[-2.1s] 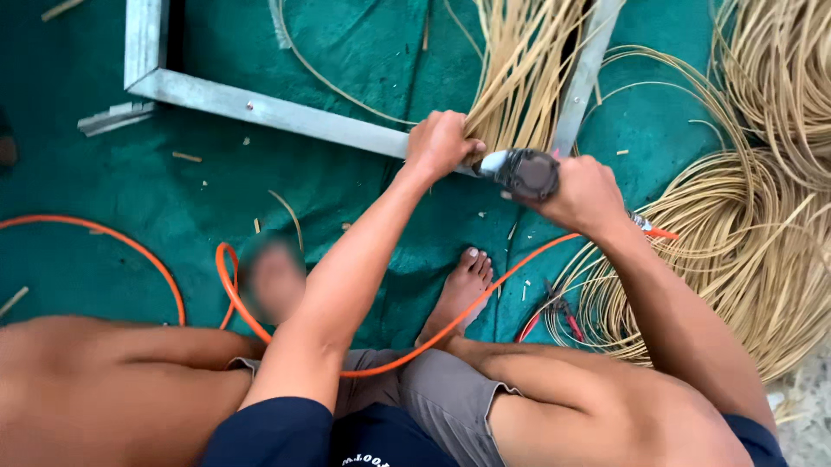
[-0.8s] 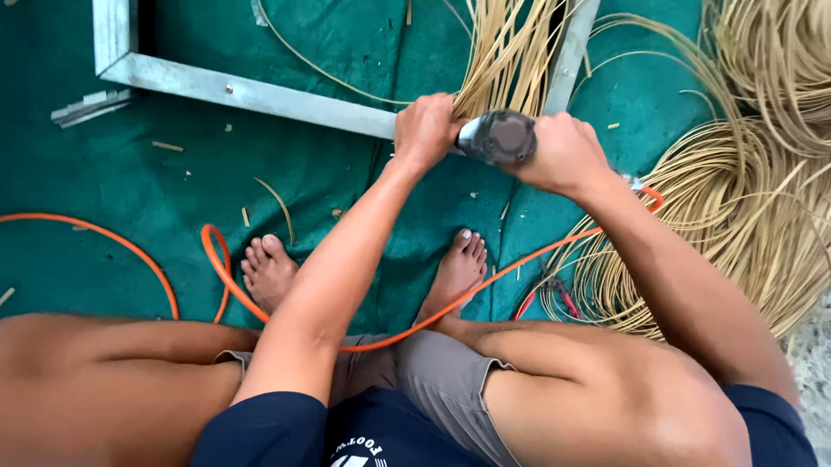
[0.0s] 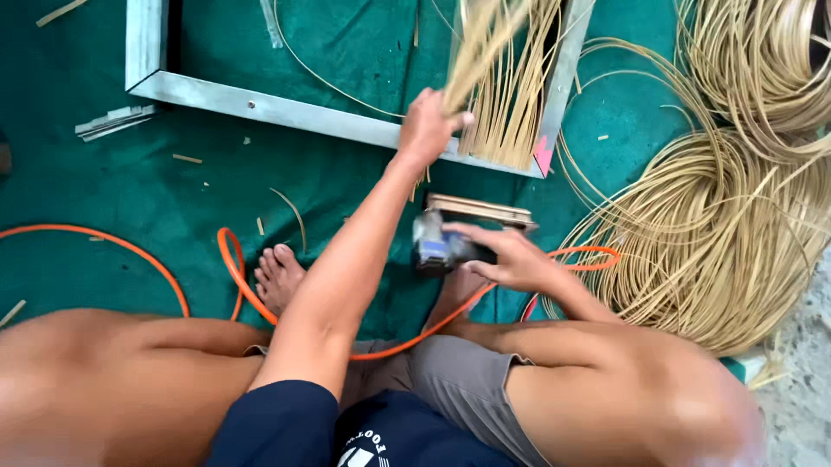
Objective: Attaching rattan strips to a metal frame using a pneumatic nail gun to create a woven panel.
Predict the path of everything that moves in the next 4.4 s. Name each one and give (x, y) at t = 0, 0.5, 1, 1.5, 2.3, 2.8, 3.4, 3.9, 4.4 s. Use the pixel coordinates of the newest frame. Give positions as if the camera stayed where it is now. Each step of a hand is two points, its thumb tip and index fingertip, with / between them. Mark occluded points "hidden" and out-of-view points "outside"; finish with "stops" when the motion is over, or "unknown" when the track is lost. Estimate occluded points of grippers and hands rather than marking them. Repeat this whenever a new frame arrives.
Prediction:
blue and grey pneumatic nail gun: (461, 239) (445, 258) (454, 244) stops
bundle of rattan strips: (476, 54) (457, 57) (500, 57) (480, 68) (463, 66) (469, 70) (466, 72) (472, 77) (477, 80)
left hand: (471, 123)/(453, 112) (464, 103)/(476, 114) (514, 113)/(527, 112) (498, 137)/(491, 136) (475, 148)/(472, 151) (484, 145)/(475, 149) (482, 144)/(468, 153) (483, 157)/(469, 164) (480, 161)/(468, 160)
right hand: (467, 268)/(446, 224) (462, 239)/(461, 244) (542, 155)/(553, 119) (476, 163)/(480, 155) (480, 161)/(474, 169) (486, 161)/(478, 167) (483, 175)/(472, 173) (474, 180)/(472, 173) (472, 175)/(470, 173)

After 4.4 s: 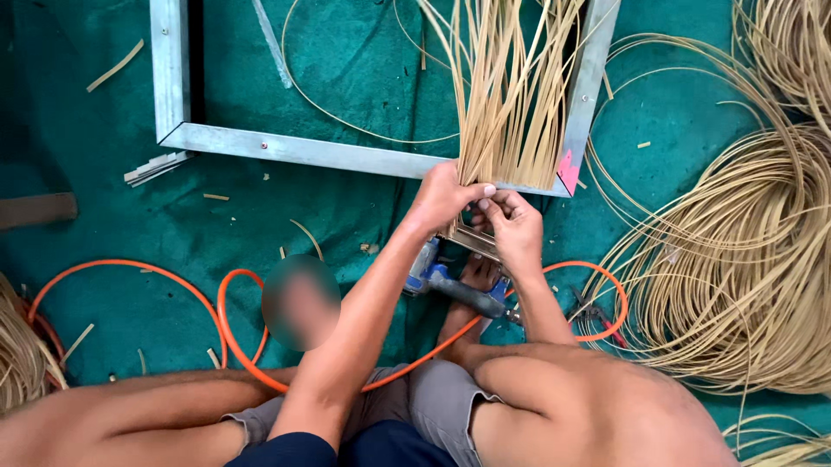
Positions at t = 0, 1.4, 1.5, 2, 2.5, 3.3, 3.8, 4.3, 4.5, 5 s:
blue and grey pneumatic nail gun: (460, 278) (524, 199) (520, 184) (515, 176) (520, 172) (512, 170) (511, 169) (509, 169) (476, 252) (459, 272)
bundle of rattan strips: (483, 101) (489, 68) (485, 64) (483, 72) (488, 74) (485, 88) (487, 90) (486, 86) (475, 72) (450, 68)
left hand: (490, 186)/(478, 184) (472, 159)/(458, 147) (472, 157)/(460, 144) (471, 157)/(460, 146) (472, 157)/(460, 148) (468, 156)/(464, 145) (469, 158)/(464, 143) (472, 159)/(461, 151) (465, 151)/(458, 143) (451, 149)/(447, 146)
right hand: (484, 199)/(482, 197) (521, 220)/(550, 211) (502, 207)/(539, 199) (493, 199)/(530, 191) (495, 191)/(530, 189) (486, 190)/(526, 183) (493, 193)/(533, 183) (481, 205)/(523, 186) (489, 283)/(469, 237) (446, 295)/(451, 285)

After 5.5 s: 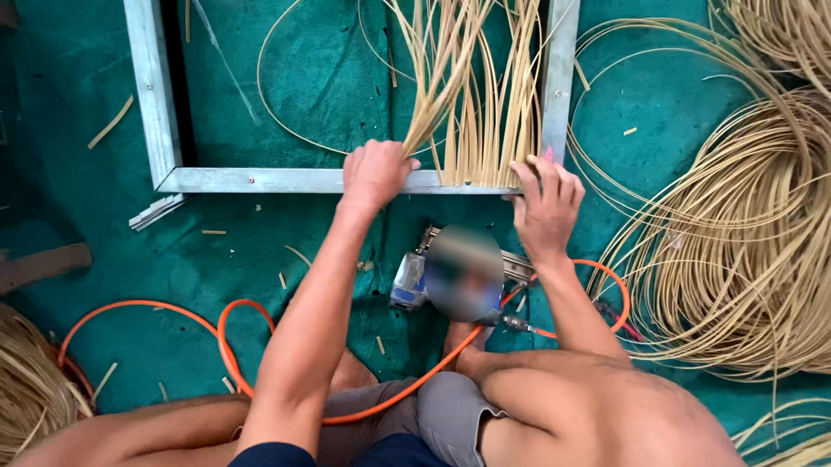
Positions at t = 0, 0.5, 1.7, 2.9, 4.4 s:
bundle of rattan strips: (436, 80) (501, 83) (422, 98) (465, 100) (471, 112)
rectangular metal frame: (353, 180) (398, 193) stops
left hand: (414, 162)/(400, 164) (488, 159)/(476, 159) (436, 155)/(445, 151) (469, 172)/(473, 174) (483, 185)/(475, 188)
right hand: (515, 187)/(513, 164) (540, 190)/(541, 160) (490, 160)/(487, 147) (484, 194)/(473, 204) (489, 213)/(482, 212)

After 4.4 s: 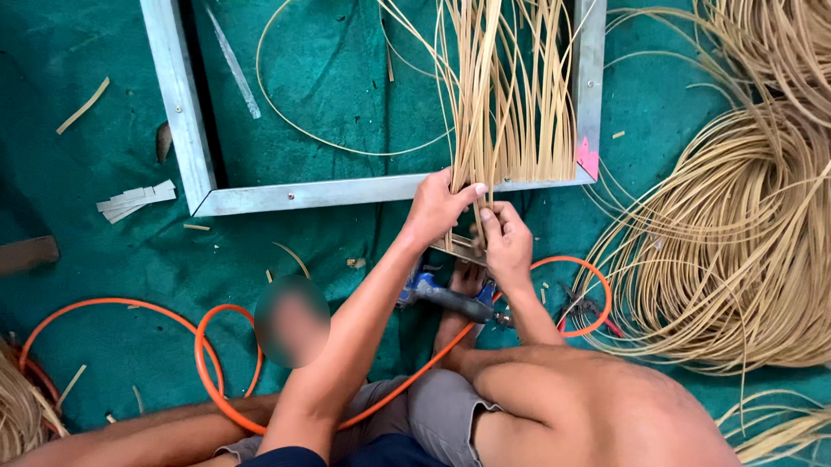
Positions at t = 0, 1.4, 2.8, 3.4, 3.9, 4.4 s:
blue and grey pneumatic nail gun: (447, 285) (447, 285) (447, 285) (447, 285) (449, 278) (521, 256)
bundle of rattan strips: (473, 110) (473, 118) (470, 117) (465, 125) (472, 96) (473, 99)
left hand: (482, 183)/(474, 186) (489, 194)/(478, 201) (494, 194)/(483, 194) (489, 203)/(477, 204) (476, 168)/(458, 162) (480, 167)/(465, 164)
right hand: (487, 212)/(480, 211) (479, 218)/(470, 215) (489, 209)/(483, 207) (483, 215)/(479, 222) (435, 314)/(444, 291) (531, 292)/(520, 245)

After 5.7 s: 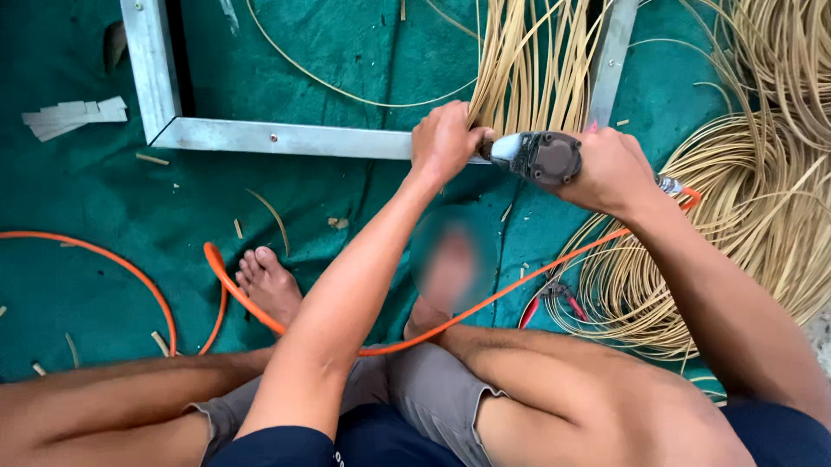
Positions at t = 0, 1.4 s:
blue and grey pneumatic nail gun: (543, 158) (520, 176)
right hand: (552, 171)/(565, 165) (517, 203)/(520, 168)

